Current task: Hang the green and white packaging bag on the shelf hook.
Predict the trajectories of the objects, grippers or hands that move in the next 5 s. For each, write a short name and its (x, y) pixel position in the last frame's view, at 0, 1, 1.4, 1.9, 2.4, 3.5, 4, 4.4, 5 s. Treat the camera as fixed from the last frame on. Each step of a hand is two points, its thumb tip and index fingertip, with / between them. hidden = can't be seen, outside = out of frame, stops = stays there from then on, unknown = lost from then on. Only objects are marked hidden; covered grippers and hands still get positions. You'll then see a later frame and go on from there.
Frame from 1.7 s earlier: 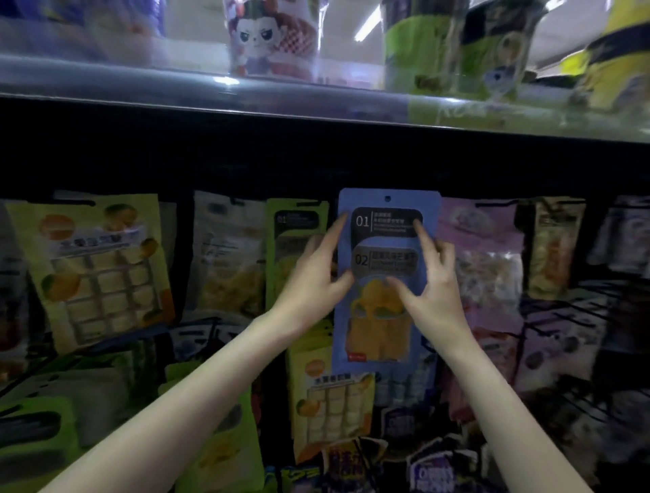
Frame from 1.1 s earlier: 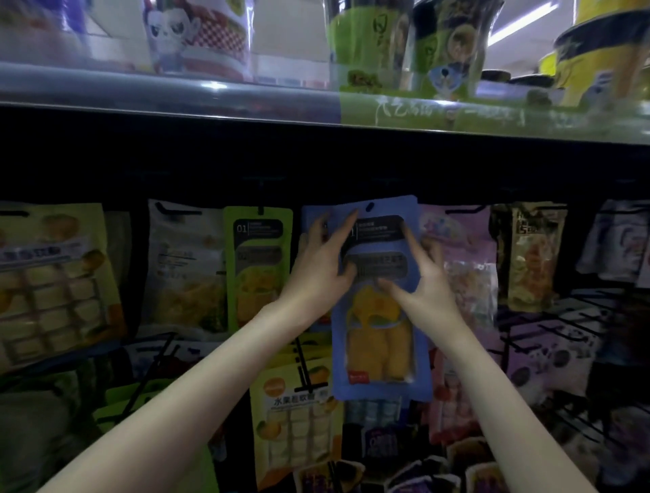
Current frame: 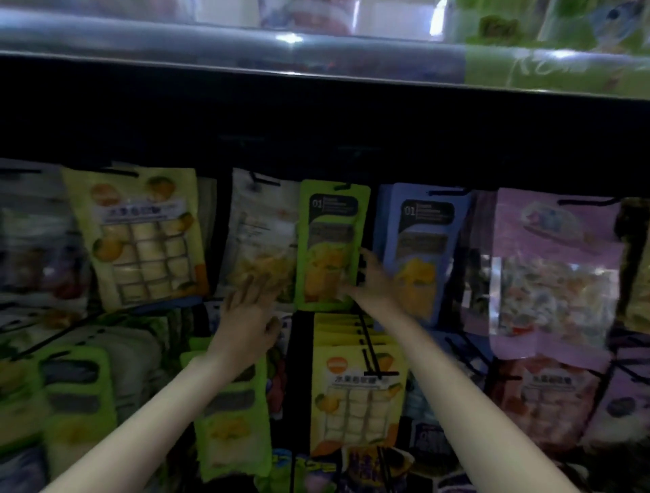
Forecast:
green dried mango bag: (234, 419) (234, 419) (233, 411) (221, 432) (340, 302) (325, 246) (325, 246) (325, 246) hidden
green dried mango bag: hidden hidden hidden hidden (216, 408) (216, 408) (205, 413) (259, 444) (328, 277)
left hand: (279, 311)/(280, 272) (205, 325)/(212, 287) (202, 366)/(215, 346) (194, 336)/(207, 325) (302, 223)/(324, 182) (245, 335)/(254, 301) (194, 392)/(213, 342) (207, 355)/(227, 320) (329, 251)/(315, 179)
right hand: (339, 280)/(350, 248) (248, 307)/(259, 277) (241, 364)/(235, 344) (257, 340)/(265, 308) (362, 240)/(369, 202) (278, 330)/(279, 295) (250, 366)/(253, 358) (289, 341)/(296, 327) (350, 225)/(353, 191)

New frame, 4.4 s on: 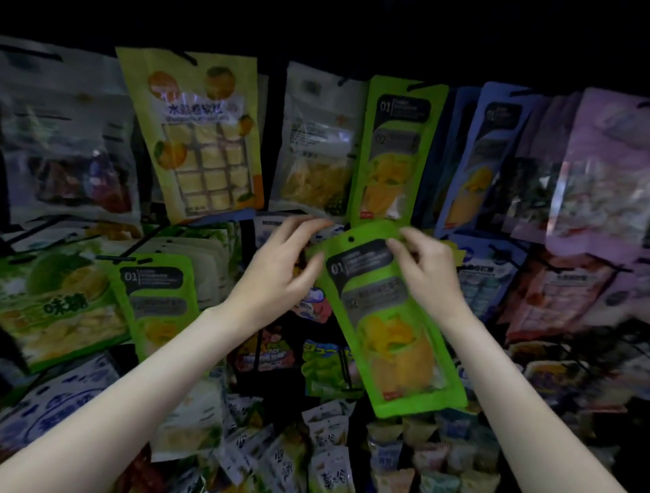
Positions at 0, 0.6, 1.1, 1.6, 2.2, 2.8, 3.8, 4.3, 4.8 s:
green dried mango bag: (386, 318) (436, 175) (451, 173) (444, 185) (401, 156) stops
pink cartoon candy bag: (313, 303) (313, 303) (313, 303) (313, 303) (313, 303) (294, 277) (279, 433) (275, 433) (267, 419)
left hand: (326, 249)/(334, 220) (435, 149)/(433, 65) (463, 139)/(459, 49) (451, 106)/(457, 51) (337, 207)/(353, 164) (247, 281)/(257, 251) (238, 395)/(242, 368) (243, 386)/(249, 377) (245, 390)/(248, 381)
right hand: (387, 239)/(385, 229) (460, 120)/(466, 82) (486, 99)/(488, 59) (476, 100)/(472, 67) (406, 179)/(406, 151) (313, 269)/(312, 261) (281, 395)/(263, 387) (279, 406)/(265, 398) (279, 388)/(261, 375)

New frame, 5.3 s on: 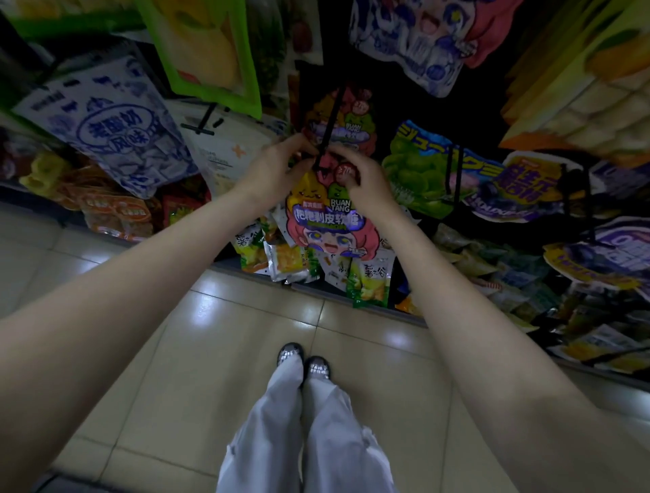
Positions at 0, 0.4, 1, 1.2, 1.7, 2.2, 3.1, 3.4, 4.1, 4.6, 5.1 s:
pink cartoon candy bag: (330, 208) (333, 208) (339, 208) (335, 205) (348, 147) (340, 126) stops
pink cartoon candy bag: (447, 22) (447, 22) (447, 22) (447, 22) (447, 22) (447, 22) (391, 217) (345, 221) (338, 209) stops
left hand: (308, 155)/(313, 147) (307, 158)/(314, 149) (307, 159)/(313, 149) (307, 160)/(314, 151) (307, 157)/(313, 147) (328, 55)/(357, 19) (288, 100)/(312, 69) (290, 167)/(314, 135) (286, 184)/(305, 163) (279, 188)/(308, 153) (281, 186)/(307, 153)
right hand: (346, 178)/(329, 147) (348, 178)/(337, 147) (354, 178)/(333, 157) (351, 177)/(327, 160) (349, 150)/(352, 117) outside (420, 165)/(415, 140) (366, 182)/(349, 158) (364, 186)/(337, 157) (368, 188)/(345, 154) (360, 187)/(338, 148)

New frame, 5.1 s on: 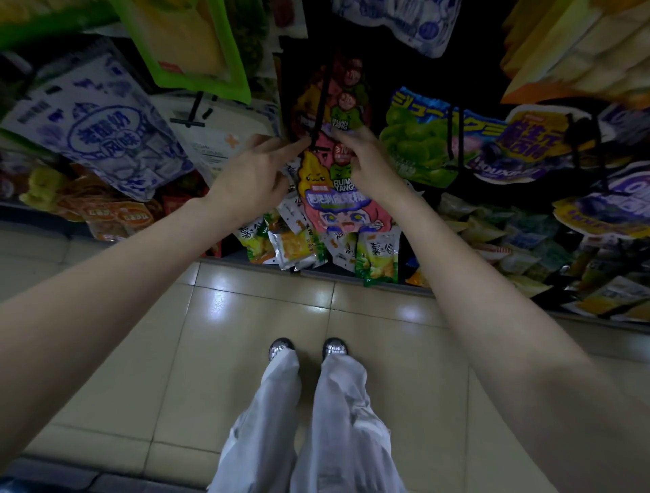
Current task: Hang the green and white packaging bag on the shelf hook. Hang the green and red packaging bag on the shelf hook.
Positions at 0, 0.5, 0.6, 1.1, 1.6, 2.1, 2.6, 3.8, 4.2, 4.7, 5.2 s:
green dried mango bag: (183, 36) (183, 36) (183, 36) (183, 36) (183, 36) (183, 36) outside hidden hidden hidden hidden
pink cartoon candy bag: (338, 188) (335, 190) (352, 195) (330, 192) (338, 166) (329, 120) stops
left hand: (279, 171)/(302, 134) (285, 171)/(301, 135) (284, 171)/(300, 134) (279, 173)/(300, 134) (278, 173)/(300, 134) (214, 84)/(236, 36) outside unknown
right hand: (359, 164)/(333, 125) (360, 165)/(331, 132) (370, 175)/(345, 136) (354, 165)/(328, 133) (336, 130)/(332, 111) (352, 0)/outside outside unknown

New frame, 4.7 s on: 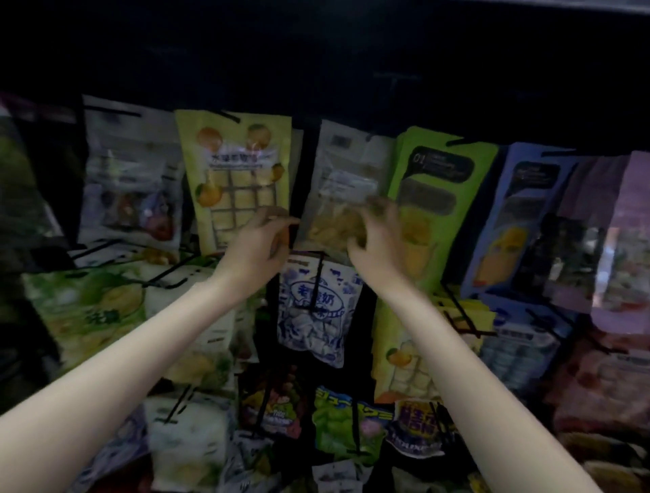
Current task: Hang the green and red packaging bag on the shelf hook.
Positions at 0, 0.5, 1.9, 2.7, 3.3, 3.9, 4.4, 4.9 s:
white dried pineapple bag: (193, 335) (115, 329) (124, 308) (345, 214) (363, 209) (351, 212) (353, 192) (353, 192)
left hand: (284, 242)/(297, 217) (149, 299)/(168, 269) (183, 238)/(201, 196) (333, 130)/(350, 91) (344, 140)/(368, 106) (355, 203)/(371, 166) (258, 223)/(273, 202) (200, 219)/(189, 167)
right hand: (350, 233)/(347, 201) (206, 306)/(218, 276) (281, 208)/(279, 192) (439, 154)/(424, 114) (441, 149)/(426, 118) (395, 175)/(401, 133) (330, 215)/(330, 178) (231, 205)/(257, 187)

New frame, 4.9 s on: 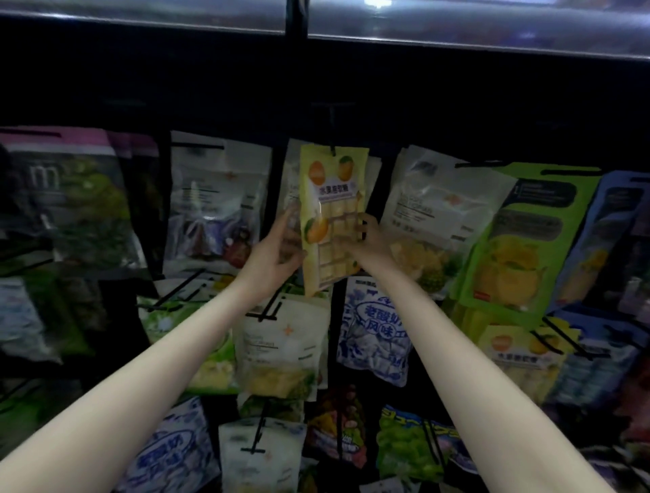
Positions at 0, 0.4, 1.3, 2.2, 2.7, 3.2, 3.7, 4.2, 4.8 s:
yellow fruit candy bag: (332, 219) (327, 218) (359, 329) (575, 435) (545, 415) (518, 369) stops
blue dried mango bag: hidden hidden (333, 210) (333, 210) (333, 210) (333, 210) (333, 210) (329, 214) (342, 228)
left hand: (307, 251)/(299, 202) (318, 227)/(293, 173) (322, 280)/(322, 210) (538, 380)/(553, 355) (516, 381)/(532, 347) (455, 398)/(468, 366) (384, 395)/(401, 375) (281, 292)/(288, 258) (258, 259)/(265, 223)
right hand: (330, 235)/(347, 216) (350, 240)/(370, 211) (374, 319)/(398, 243) (590, 395)/(598, 351) (555, 380)/(567, 343) (528, 421)/(516, 393) (473, 382)/(468, 353) (318, 248)/(350, 216) (345, 228)/(345, 223)

